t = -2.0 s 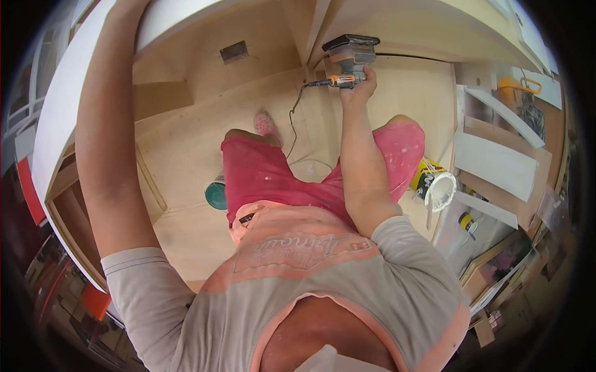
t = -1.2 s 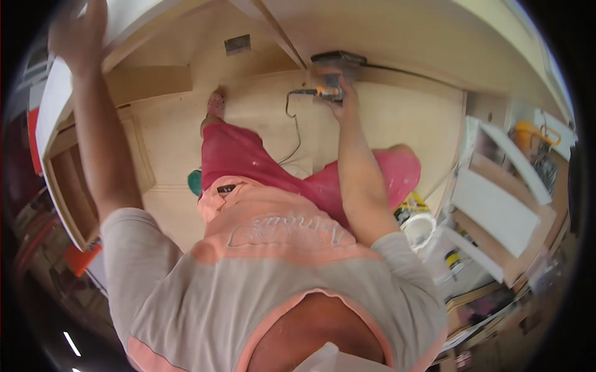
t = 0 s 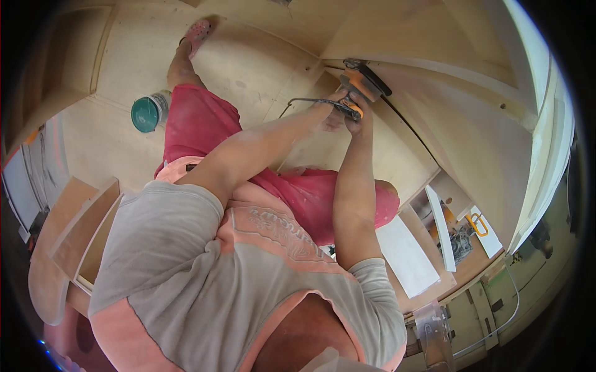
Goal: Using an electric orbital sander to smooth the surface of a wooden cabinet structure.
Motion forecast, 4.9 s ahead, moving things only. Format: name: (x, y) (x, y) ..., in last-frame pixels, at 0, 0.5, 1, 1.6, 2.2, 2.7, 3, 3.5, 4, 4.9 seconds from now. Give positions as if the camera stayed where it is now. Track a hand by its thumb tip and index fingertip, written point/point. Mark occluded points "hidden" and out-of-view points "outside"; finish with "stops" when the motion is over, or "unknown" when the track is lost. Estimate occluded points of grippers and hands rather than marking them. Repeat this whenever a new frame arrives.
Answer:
orange and gray electric sander: (360, 88) (361, 91) (370, 97) (359, 85) (361, 85) (361, 84) (352, 77) (368, 85) (364, 84) (362, 84)
left hand: (345, 100)/(340, 101) (364, 104)/(359, 103) (370, 111)/(368, 114) (359, 105)/(355, 103) (361, 101)/(355, 102) (362, 99)/(354, 100) (354, 95)/(347, 96) (372, 102)/(365, 106) (368, 106)/(360, 101) (364, 111)/(356, 101)
right hand: (353, 95)/(350, 91) (359, 97)/(354, 95) (366, 105)/(366, 101) (357, 95)/(357, 93) (356, 93)/(356, 92) (354, 92)/(355, 90) (349, 86)/(351, 85) (363, 92)/(358, 87) (360, 93)/(356, 89) (353, 90)/(351, 87)

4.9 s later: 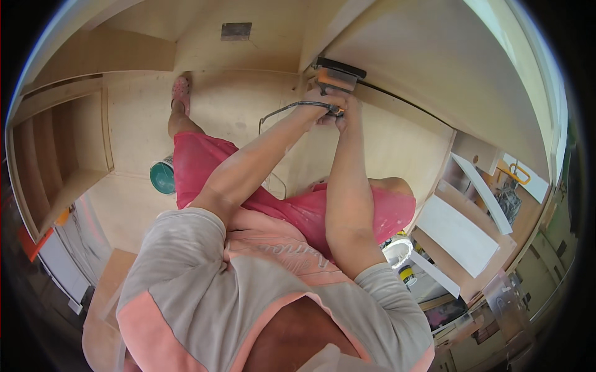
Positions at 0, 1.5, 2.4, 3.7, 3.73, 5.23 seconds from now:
orange and gray electric sander: (336, 82) (342, 76) (339, 70) (340, 82) (340, 82) (340, 77)
left hand: (346, 106)/(337, 99) (347, 94)/(339, 96) (323, 88)/(323, 83) (330, 97)/(331, 93) (330, 97)/(332, 93) (343, 91)/(339, 92)
right hand: (332, 91)/(331, 89) (339, 84)/(336, 82) (340, 83)/(340, 75) (330, 92)/(331, 90) (330, 92)/(331, 91) (339, 84)/(342, 83)

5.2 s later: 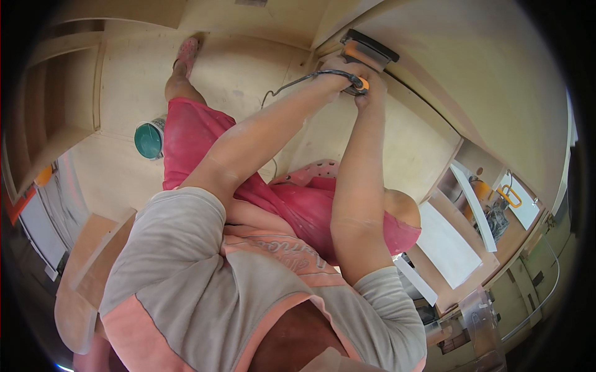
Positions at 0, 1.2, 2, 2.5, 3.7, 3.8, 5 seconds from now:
orange and gray electric sander: (365, 59) (359, 64) (365, 62) (355, 64) (362, 59) (365, 56) (377, 64)
left hand: (367, 73)/(361, 73) (316, 62)/(335, 67) (338, 65)/(343, 69) (330, 65)/(337, 71) (339, 64)/(340, 66) (340, 64)/(340, 65) (357, 83)/(345, 77)
right hand: (361, 66)/(363, 67) (342, 67)/(354, 69) (346, 68)/(367, 78) (337, 67)/(354, 74) (348, 60)/(358, 65) (349, 59)/(360, 63) (362, 65)/(375, 69)

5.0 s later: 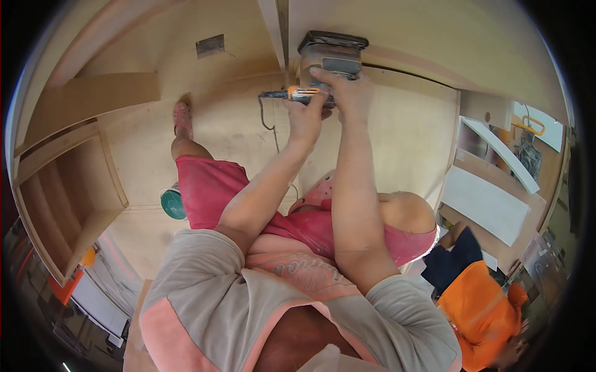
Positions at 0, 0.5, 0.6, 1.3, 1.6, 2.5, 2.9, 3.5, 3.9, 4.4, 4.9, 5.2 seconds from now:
orange and gray electric sander: (331, 63) (306, 61) (323, 64) (321, 62) (345, 53) (334, 58) (337, 53) (319, 50) (308, 54) (326, 55) (308, 46) (308, 33)
left hand: (321, 90)/(311, 89) (305, 91)/(280, 84) (325, 94)/(298, 82) (340, 100)/(321, 75) (369, 106)/(359, 76) (368, 104)/(345, 74) (363, 101)/(323, 70) (358, 95)/(288, 61) (341, 89)/(281, 64) (351, 84)/(305, 56) (335, 77)/(277, 53) (342, 71)/(272, 39)
right hand: (315, 72)/(332, 69) (300, 73)/(313, 68) (318, 72)/(324, 69) (328, 63)/(318, 64) (370, 58)/(350, 52) (372, 77)/(358, 68) (356, 57)/(340, 54) (340, 56)/(321, 55) (333, 55)/(313, 53) (333, 66)/(313, 62) (315, 59)/(307, 57) (318, 50)/(305, 49)

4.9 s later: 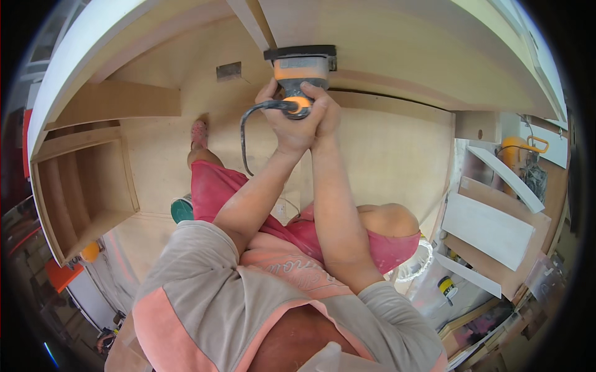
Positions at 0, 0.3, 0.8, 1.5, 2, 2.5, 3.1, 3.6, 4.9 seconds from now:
orange and gray electric sander: (302, 75) (298, 63) (304, 68) (324, 87) (317, 85) (316, 76) (309, 81) (315, 78) (326, 66)
left hand: (324, 102)/(276, 80) (322, 94)/(270, 69) (322, 95)/(275, 72) (281, 94)/(299, 88) (289, 101)/(305, 93) (287, 94)/(305, 89) (273, 94)/(297, 85) (286, 90)/(307, 84) (295, 95)/(314, 87)
right hand: (307, 87)/(302, 85) (305, 78)/(298, 77) (307, 81)/(306, 81) (314, 95)/(316, 91) (320, 91)/(318, 89) (324, 99)/(343, 77) (300, 109)/(335, 81) (310, 101)/(342, 80) (319, 92)/(361, 72)

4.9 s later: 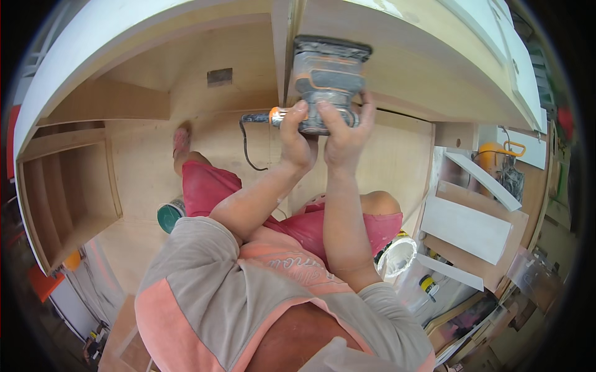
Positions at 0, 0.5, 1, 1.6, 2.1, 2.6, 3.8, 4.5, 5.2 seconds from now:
orange and gray electric sander: (329, 82) (338, 81) (355, 70) (352, 80) (325, 96) (325, 91) (360, 80) (392, 66) (348, 58)
left hand: (300, 107)/(316, 100) (308, 104)/(326, 99) (329, 98)/(343, 96) (351, 113)/(354, 110) (328, 120)/(328, 117) (302, 113)/(326, 110) (315, 119)/(308, 103) (204, 5)/outside (202, 2)/outside
right hand: (323, 105)/(357, 88) (332, 100)/(365, 89) (354, 107)/(384, 84) (375, 110)/(375, 93) (339, 110)/(334, 101) (312, 114)/(351, 107) (332, 100)/(393, 111) (370, 80)/(413, 113) (327, 65)/(374, 102)

